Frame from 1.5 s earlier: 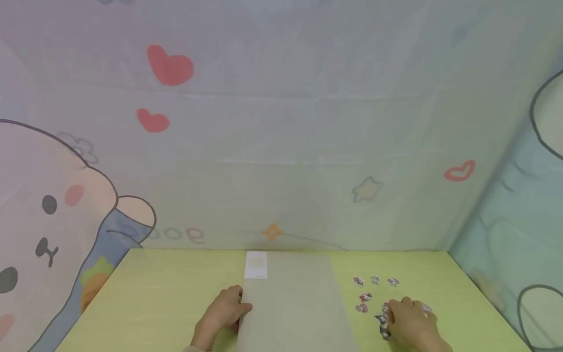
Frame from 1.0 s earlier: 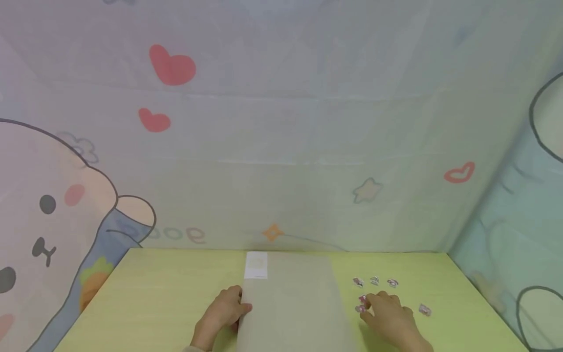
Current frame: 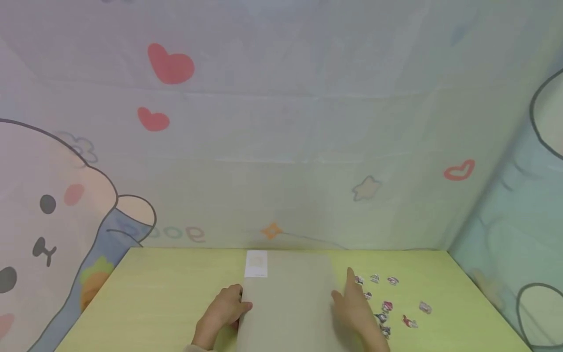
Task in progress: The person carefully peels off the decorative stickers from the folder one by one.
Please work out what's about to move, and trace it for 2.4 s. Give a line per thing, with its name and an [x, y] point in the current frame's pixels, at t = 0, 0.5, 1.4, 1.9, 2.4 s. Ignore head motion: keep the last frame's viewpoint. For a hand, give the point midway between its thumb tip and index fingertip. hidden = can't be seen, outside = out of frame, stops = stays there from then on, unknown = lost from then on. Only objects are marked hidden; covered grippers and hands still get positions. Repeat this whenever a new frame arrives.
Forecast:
translucent white folder: [293, 302] [294, 302] [299, 299] [309, 294] hidden
left hand: [258, 292] [256, 287] [261, 289] [306, 276] unknown
right hand: [346, 272] [346, 283] [339, 267] [330, 258] unknown

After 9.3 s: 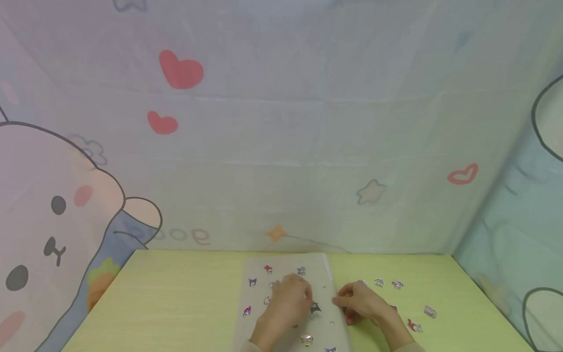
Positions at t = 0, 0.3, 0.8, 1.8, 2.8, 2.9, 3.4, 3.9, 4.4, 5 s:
black Kuromi sticker: [315, 308] [306, 304] [274, 306] [214, 310] hidden hidden [211, 309] stops
left hand: [317, 291] [309, 289] [277, 288] [226, 294] [232, 292] [236, 291] [277, 297] [299, 304] stops

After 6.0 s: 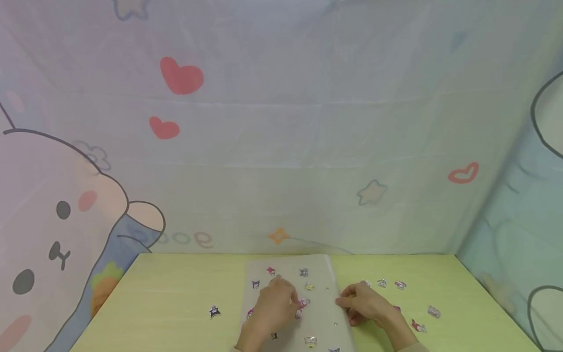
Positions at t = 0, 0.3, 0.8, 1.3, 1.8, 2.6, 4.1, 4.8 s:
pink My Melody sticker: [297, 313] [271, 306] [234, 303] [208, 303] [195, 308] stops
left hand: [303, 294] [280, 289] [247, 287] [221, 287] [208, 294] [207, 297] [275, 304] [282, 315]

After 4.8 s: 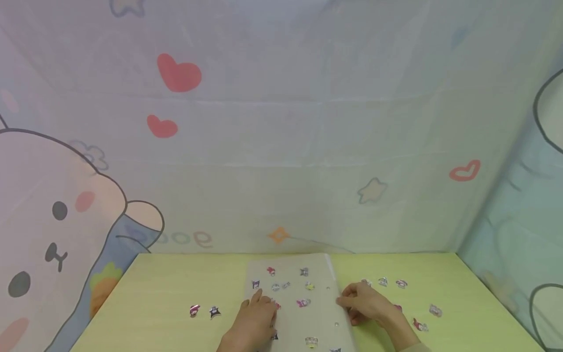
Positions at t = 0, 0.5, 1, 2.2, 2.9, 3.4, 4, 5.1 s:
purple Kuromi sticker: [275, 335] [275, 336] [274, 334] [274, 335] [273, 325] [265, 312] [193, 311] [172, 323]
left hand: [283, 316] [284, 317] [282, 317] [280, 316] [282, 306] [272, 296] [209, 296] [186, 307]

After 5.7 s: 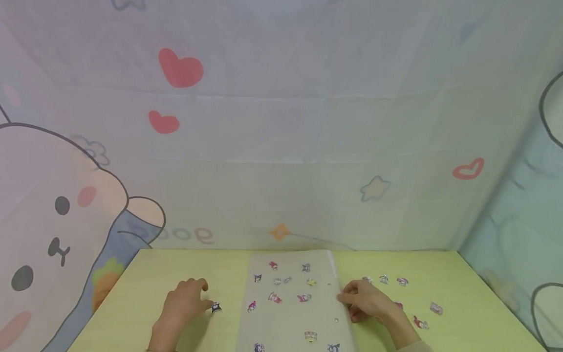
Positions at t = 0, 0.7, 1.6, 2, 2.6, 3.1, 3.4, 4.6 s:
pale yellow character sticker: [311, 336] [311, 336] [313, 338] [313, 337] [310, 328] [295, 324] [274, 316] [215, 325]
left hand: [223, 289] [291, 305] [315, 321] [317, 320] [313, 310] [302, 309] [283, 302] [227, 312]

